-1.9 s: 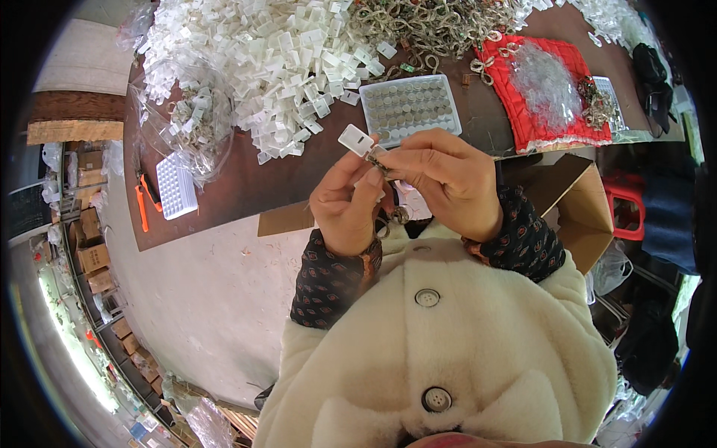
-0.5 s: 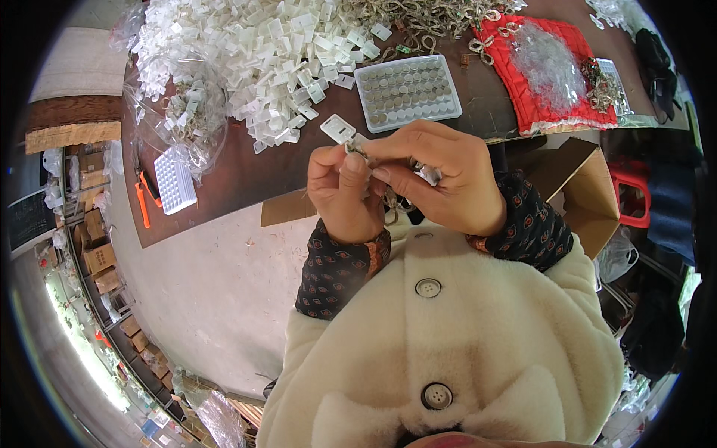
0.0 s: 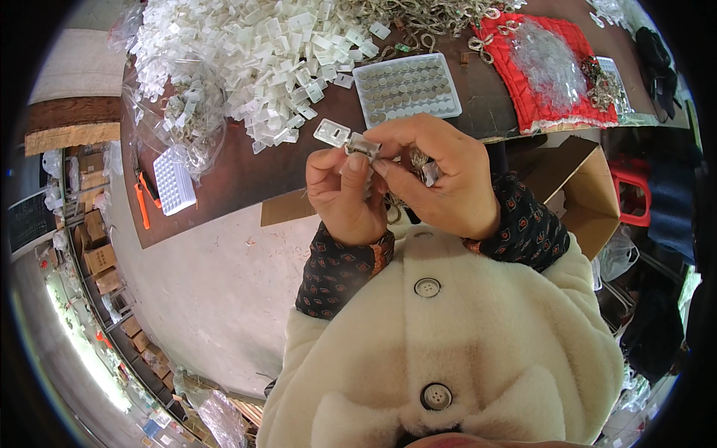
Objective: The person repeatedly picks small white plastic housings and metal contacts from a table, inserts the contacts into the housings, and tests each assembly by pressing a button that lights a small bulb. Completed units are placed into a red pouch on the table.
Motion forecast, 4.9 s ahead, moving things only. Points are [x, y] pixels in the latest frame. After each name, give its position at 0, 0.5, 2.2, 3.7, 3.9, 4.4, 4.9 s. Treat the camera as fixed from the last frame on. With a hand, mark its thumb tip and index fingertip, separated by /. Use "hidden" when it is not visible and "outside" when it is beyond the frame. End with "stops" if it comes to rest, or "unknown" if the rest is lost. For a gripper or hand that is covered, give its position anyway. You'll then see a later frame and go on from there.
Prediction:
white hinged plastic battery housing: [347, 140] [359, 120] [350, 142] [378, 135] [379, 130] [380, 133] [363, 140]
coiled LED wire string: [403, 190] [390, 205] [405, 184] [404, 195] [404, 199] [401, 203] [388, 205]
left hand: [352, 158]/[338, 152] [356, 150]/[357, 129] [366, 161]/[340, 157] [374, 154]/[373, 138] [377, 152]/[377, 137] [379, 157]/[380, 142] [359, 159]/[354, 146]
right hand: [391, 163]/[374, 139] [398, 154]/[383, 140] [394, 160]/[387, 133] [430, 100]/[424, 91] [408, 141]/[401, 129] [409, 151]/[387, 140] [396, 119]/[383, 111]

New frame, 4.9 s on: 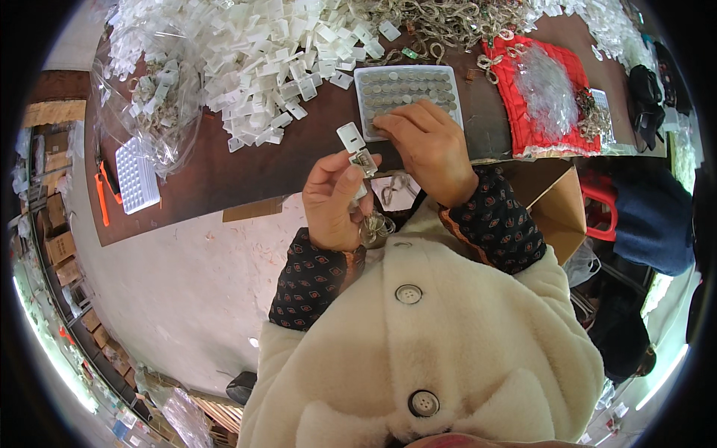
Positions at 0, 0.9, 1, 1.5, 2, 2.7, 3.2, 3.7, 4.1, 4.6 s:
white hinged plastic battery housing: [356, 149] [381, 152] [390, 157] [396, 174] [382, 168] [426, 177] [445, 174] [440, 178] [433, 181] [289, 103]
coiled LED wire string: [379, 222] [394, 229] [395, 234] [399, 241] [387, 232] [419, 232] [439, 231] [434, 234] [426, 238] [327, 154]
left hand: [351, 169]/[346, 154] [364, 174]/[372, 162] [371, 180]/[380, 171] [370, 167]/[398, 156] [359, 158]/[386, 157] [410, 168]/[423, 171] [431, 174]/[434, 166] [424, 182]/[424, 165] [415, 185]/[415, 170] [267, 119]/[264, 105]
right hand: [393, 129]/[382, 120] [405, 153]/[398, 125] [401, 145]/[384, 139] [413, 188]/[401, 174] [402, 181]/[391, 167] [531, 127]/[533, 116] [501, 142]/[499, 129] [458, 174]/[452, 164] [451, 179]/[450, 165] [498, 110]/[495, 96]

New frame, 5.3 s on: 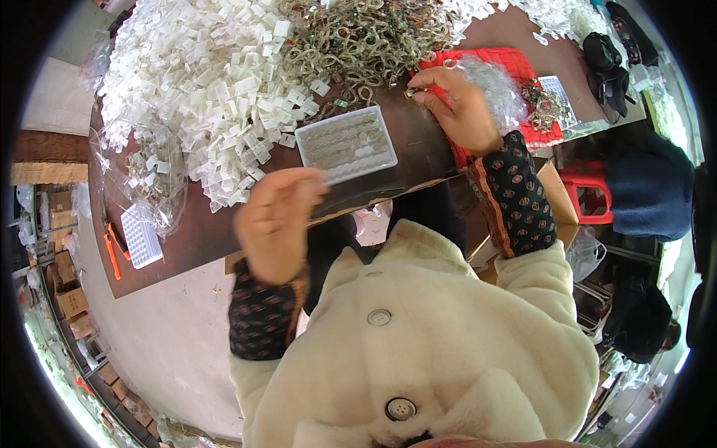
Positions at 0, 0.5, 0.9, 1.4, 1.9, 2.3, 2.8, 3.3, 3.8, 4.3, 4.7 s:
coiled LED wire string: [416, 93] [374, 185] [340, 207] [325, 222] [345, 202] [305, 178] [338, 192] [354, 216] [352, 218] [353, 204] [363, 200]
white hinged plastic battery housing: hidden hidden hidden hidden [287, 192] [269, 184] [291, 214] [297, 213] [288, 205] [293, 207] [304, 212]
white hinged plastic battery housing: hidden hidden hidden hidden [294, 213] [277, 199] [264, 197] stops
left hand: [311, 187]/[310, 169] [357, 182]/[361, 171] [331, 201]/[335, 199] [265, 208]/[249, 198] [273, 204]/[268, 201] [264, 192]/[260, 192] [308, 220]/[293, 196] [316, 224]/[301, 204] [310, 222]/[285, 216] [308, 228]/[286, 220] [321, 226]/[291, 223]
right hand: [419, 96]/[413, 86] [385, 178]/[373, 165] [354, 204]/[336, 190] [341, 213]/[322, 205] [327, 200]/[313, 193] [290, 180]/[278, 170] [319, 193]/[308, 183] [331, 215]/[322, 209] [331, 224]/[313, 210] [331, 221]/[335, 208] [339, 216]/[347, 205]

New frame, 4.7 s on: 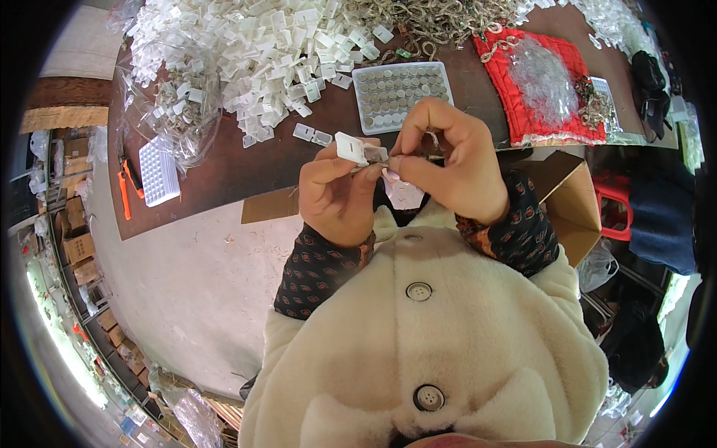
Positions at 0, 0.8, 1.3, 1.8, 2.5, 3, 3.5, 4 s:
coiled LED wire string: [428, 148] [387, 182] [388, 176] [393, 186] [379, 181] [384, 188] [388, 197] [383, 202]
white hinged plastic battery housing: [360, 151] [357, 141] [366, 134] [371, 135] [351, 139] [359, 139] [384, 147] [376, 161]
left hand: [375, 170]/[344, 161] [349, 160]/[347, 147] [359, 158]/[355, 141] [365, 160]/[364, 147] [338, 154]/[344, 146] [348, 158]/[354, 149] [364, 162]/[374, 163] [360, 155]/[390, 148]
right hand: [397, 162]/[410, 150] [421, 110]/[415, 99] [398, 142]/[393, 132] [400, 152]/[385, 140] [384, 122]/[370, 113] [376, 151]/[370, 142] [387, 140]/[379, 128] [395, 169]/[383, 165]

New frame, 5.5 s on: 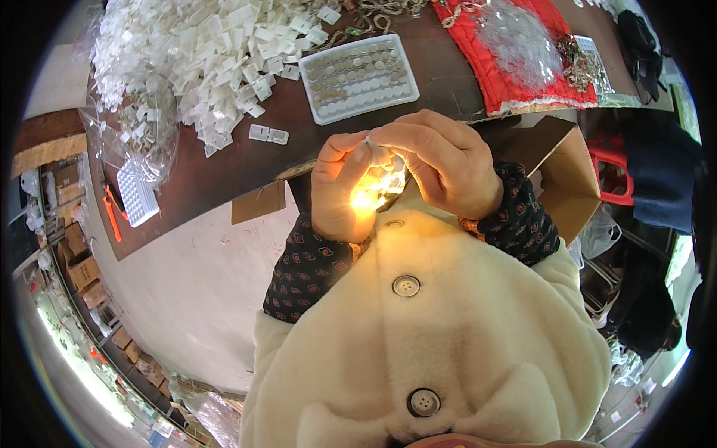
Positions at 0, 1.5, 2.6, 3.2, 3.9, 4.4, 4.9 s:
white hinged plastic battery housing: [268, 134] [296, 138] [340, 113] [331, 132] [317, 134] [330, 144] [318, 147]
coiled LED wire string: hidden hidden [439, 16] [386, 158] [387, 164] [402, 159] [393, 167]
left hand: [364, 152]/[366, 138] [287, 151]/[300, 131] [333, 134]/[342, 108] [342, 151]/[327, 115] [338, 164]/[317, 128] [349, 169]/[330, 142] [340, 170]/[314, 148]
right hand: [403, 145]/[376, 134] [369, 60]/[359, 52] [445, 20]/[441, 10] [374, 136]/[371, 126] [366, 152]/[344, 138] [375, 156]/[353, 145] [363, 173]/[345, 158]

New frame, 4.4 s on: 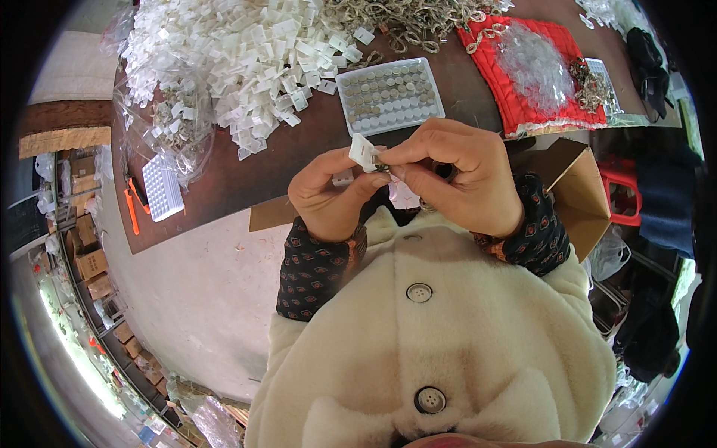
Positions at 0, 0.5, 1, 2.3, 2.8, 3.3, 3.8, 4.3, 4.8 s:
white hinged plastic battery housing: [366, 155] [355, 157] [344, 145] [338, 146] [338, 146] [342, 143] [359, 150] [370, 136] [369, 134]
coiled LED wire string: [431, 171] [424, 178] [414, 168] [399, 167] [403, 173] [379, 175] [384, 197] [394, 184] [393, 186]
small silver button battery: hidden hidden hidden hidden hidden hidden [424, 97] [413, 108] hidden
left hand: [382, 179]/[366, 153] [374, 179]/[352, 158] [351, 164]/[338, 159] [331, 165]/[331, 158] [336, 167]/[328, 157] [342, 168]/[337, 158] [348, 166]/[353, 158] [359, 156]/[359, 142] [365, 161]/[362, 145]
right hand: [408, 168]/[390, 157] [396, 183]/[382, 168] [385, 172]/[376, 156] [367, 180]/[369, 164] [381, 175]/[379, 162] [380, 177]/[363, 156] [437, 100]/[431, 88] [422, 113]/[418, 102] [401, 150]/[381, 139]

